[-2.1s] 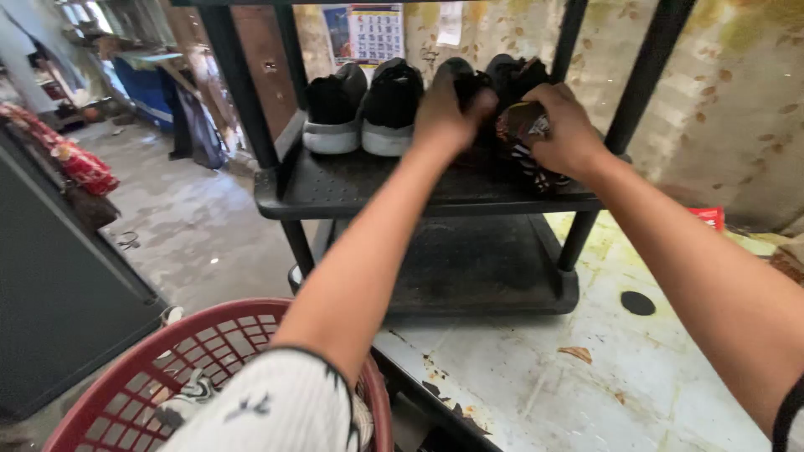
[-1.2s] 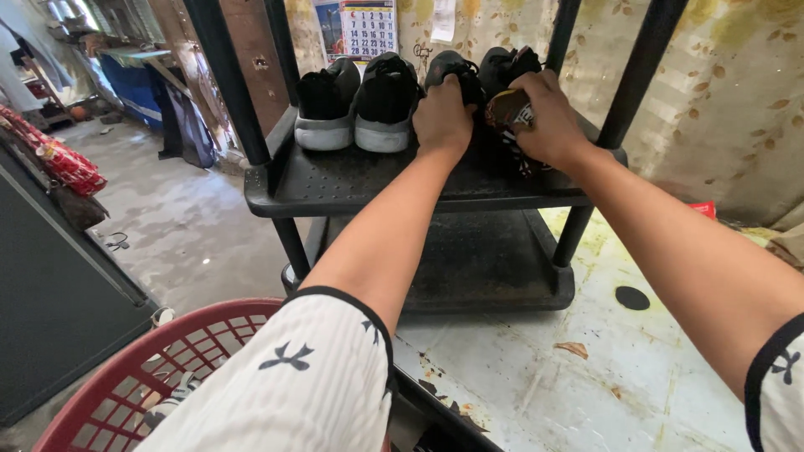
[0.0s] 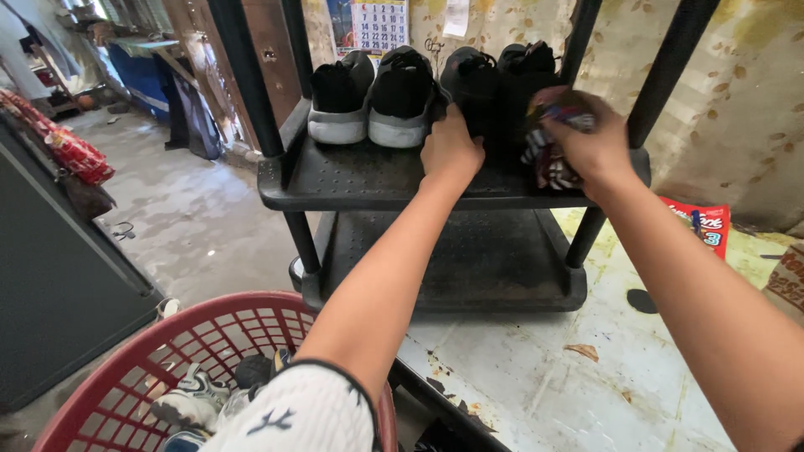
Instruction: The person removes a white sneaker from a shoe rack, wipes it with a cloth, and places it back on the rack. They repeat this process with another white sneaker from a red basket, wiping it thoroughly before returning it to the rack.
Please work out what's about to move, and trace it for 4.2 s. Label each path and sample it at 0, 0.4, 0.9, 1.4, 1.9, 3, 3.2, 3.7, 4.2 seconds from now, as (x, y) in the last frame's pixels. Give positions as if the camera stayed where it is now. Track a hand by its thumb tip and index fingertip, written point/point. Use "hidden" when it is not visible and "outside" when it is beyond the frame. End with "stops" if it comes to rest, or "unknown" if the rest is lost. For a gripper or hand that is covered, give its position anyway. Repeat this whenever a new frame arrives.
colorful patterned cloth: (557, 138) (587, 187) (496, 336) (438, 343) (329, 412) outside outside outside outside
black sneaker with red heel trim: (474, 93) (449, 105) (449, 105) (449, 105) (449, 105) hidden hidden hidden hidden
left hand: (478, 140)/(453, 114) (460, 166)/(448, 151) (443, 304)/(445, 297) (389, 307)/(398, 301) (278, 372)/(293, 360) outside outside outside outside
right hand: (544, 124)/(551, 99) (591, 170)/(639, 149) (494, 308)/(508, 282) (432, 311)/(440, 289) (319, 375)/(330, 349) outside outside outside outside

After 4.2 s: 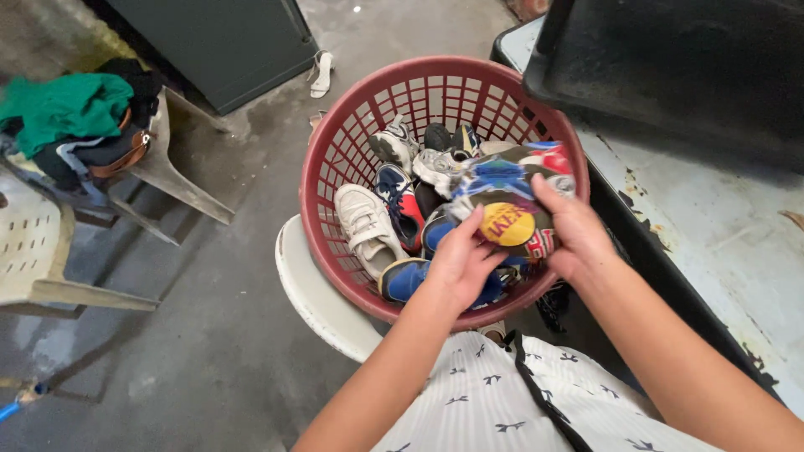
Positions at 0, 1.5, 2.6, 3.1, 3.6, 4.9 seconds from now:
colorful patterned cloth: (513, 201) (482, 213) (481, 178) (487, 114) (495, 133) (550, 94)
white velcro sneaker: (368, 229) (368, 229) (361, 213) (404, 134) (459, 148) (460, 152)
left hand: (476, 205)/(500, 203) (474, 191)/(489, 192) (337, 230)/(352, 217) (368, 148)/(389, 142) (423, 123)/(476, 117) (500, 193)/(511, 176)
right hand: (534, 177)/(517, 177) (500, 242)/(476, 187) (480, 197)/(482, 183) (490, 148)/(484, 85) (493, 192)/(478, 112) (566, 129)/(533, 86)

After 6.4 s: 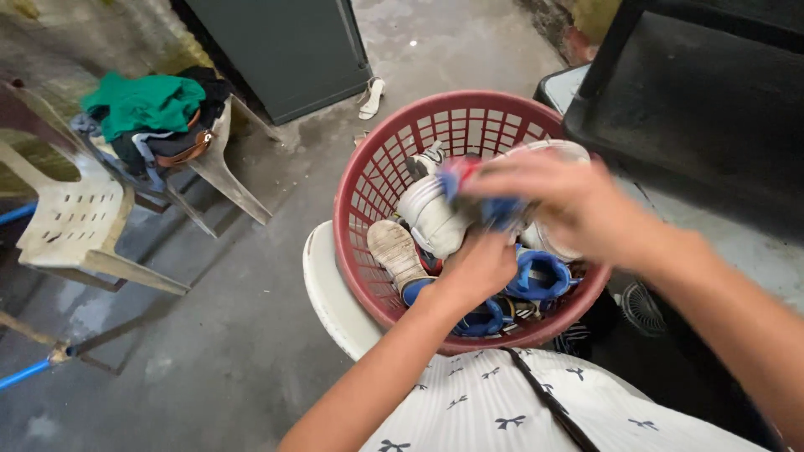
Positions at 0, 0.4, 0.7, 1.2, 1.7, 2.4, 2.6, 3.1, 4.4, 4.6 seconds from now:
colorful patterned cloth: (484, 195) (596, 101) (510, 145) (494, 129) (481, 207) (477, 159) (498, 103) (518, 96) (426, 198) (446, 260)
white velcro sneaker: (459, 207) (487, 187) (486, 198) (481, 189) (460, 158) (468, 196) (475, 183) (466, 170) (394, 141) (399, 151)
left hand: (505, 250)/(512, 232) (509, 209)/(503, 210) (513, 208)/(512, 192) (419, 163)/(476, 148) (376, 151)/(457, 136) (458, 184)/(468, 165) (475, 192)/(476, 168) (452, 184)/(457, 153) (374, 158)/(393, 140) (360, 155)/(376, 137)
right hand: (534, 216)/(473, 190) (605, 137)/(578, 84) (558, 187)/(500, 148) (539, 170)/(490, 130) (527, 250)/(480, 223) (525, 179)/(477, 153) (535, 128)/(491, 95) (544, 130)/(511, 83) (461, 236)/(419, 193) (485, 295)/(436, 258)

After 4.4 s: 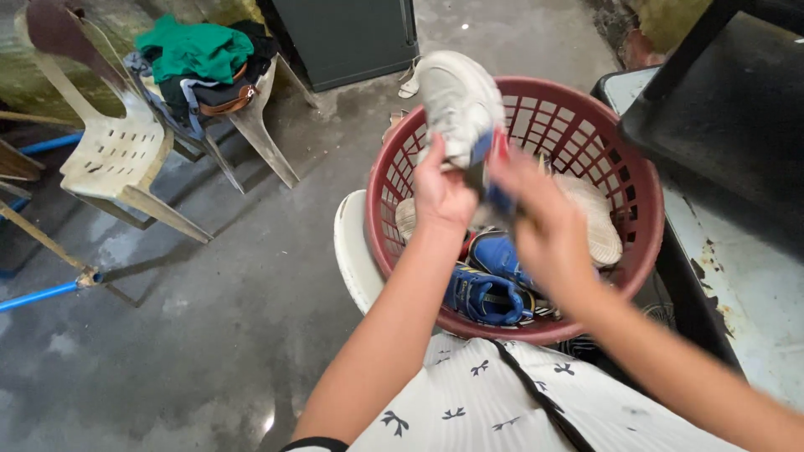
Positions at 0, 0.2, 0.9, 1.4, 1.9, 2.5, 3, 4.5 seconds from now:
colorful patterned cloth: (498, 176) (507, 243) (534, 180) (515, 254) (604, 95) (557, 200) (580, 214) (627, 143)
white velcro sneaker: (461, 116) (463, 127) (491, 140) (499, 154) (556, 192) (583, 196) (574, 179) (571, 196)
left hand: (438, 131)/(459, 115) (422, 126)/(442, 109) (463, 152)/(482, 136) (459, 153)/(480, 140) (533, 178)/(564, 171) (519, 172)/(581, 181) (504, 147)/(582, 159) (532, 173)/(576, 173)
right hand: (525, 221)/(493, 169) (542, 285)/(499, 239) (570, 224)/(539, 165) (558, 300)/(519, 262) (634, 141)/(606, 82) (598, 232)/(554, 184) (619, 259)/(583, 212) (654, 190)/(620, 145)

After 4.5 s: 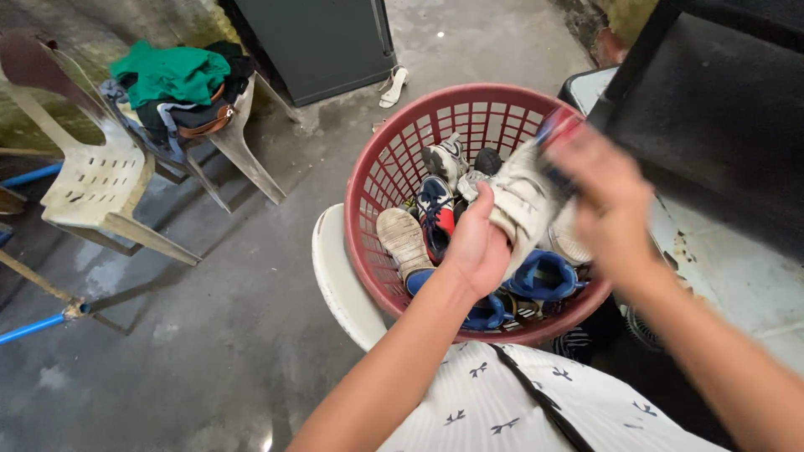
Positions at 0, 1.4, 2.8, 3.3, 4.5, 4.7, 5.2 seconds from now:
colorful patterned cloth: (562, 148) (476, 141) (502, 246) (527, 224) (640, 135) (557, 188) (519, 200)
white velcro sneaker: (521, 201) (475, 198) (463, 149) (465, 155) (520, 217) (475, 210) (474, 197)
left hand: (481, 181)/(525, 178) (436, 186)/(460, 179) (433, 164)/(457, 147) (433, 164)/(455, 152) (513, 209)/(529, 222) (535, 246)/(536, 234) (484, 256)/(495, 249)
right hand: (592, 192)/(553, 152) (505, 171)/(475, 125) (509, 228)/(500, 220) (533, 215)/(559, 176) (653, 160)/(648, 103) (574, 207)/(553, 163) (540, 232)/(508, 190)

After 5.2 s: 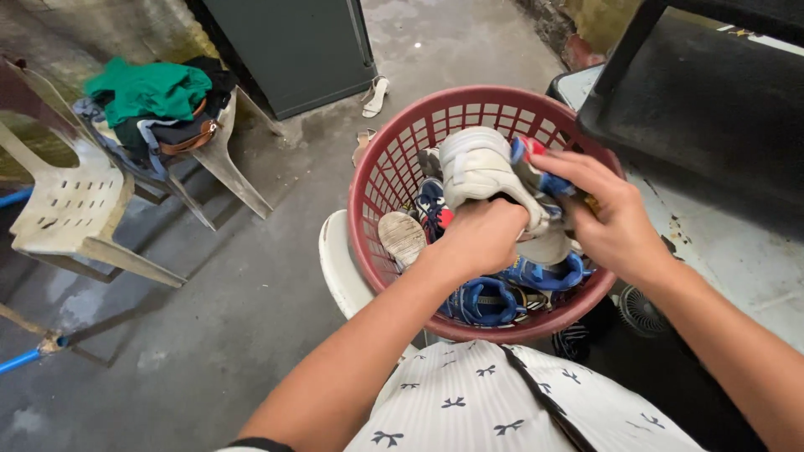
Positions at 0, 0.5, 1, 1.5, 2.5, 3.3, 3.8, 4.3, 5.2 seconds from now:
colorful patterned cloth: (543, 176) (479, 181) (447, 214) (498, 160) (524, 159) (600, 143) (625, 141) (600, 138) (529, 210)
white velcro sneaker: (490, 182) (463, 211) (427, 229) (455, 180) (468, 155) (493, 170) (495, 180) (488, 181) (503, 150)
left hand: (504, 238)/(512, 231) (490, 247)/(493, 228) (472, 256)/(476, 239) (486, 230)/(488, 210) (497, 214)/(505, 209) (519, 219)/(522, 209) (530, 201)/(519, 212) (529, 196)/(518, 209) (446, 122)/(508, 117)
right hand: (564, 205)/(533, 166) (539, 188)/(474, 166) (501, 244)/(437, 222) (545, 205)/(500, 155) (552, 203)/(514, 159) (630, 187)/(600, 132) (648, 183)/(628, 125) (628, 175)/(605, 126) (579, 255)/(531, 219)

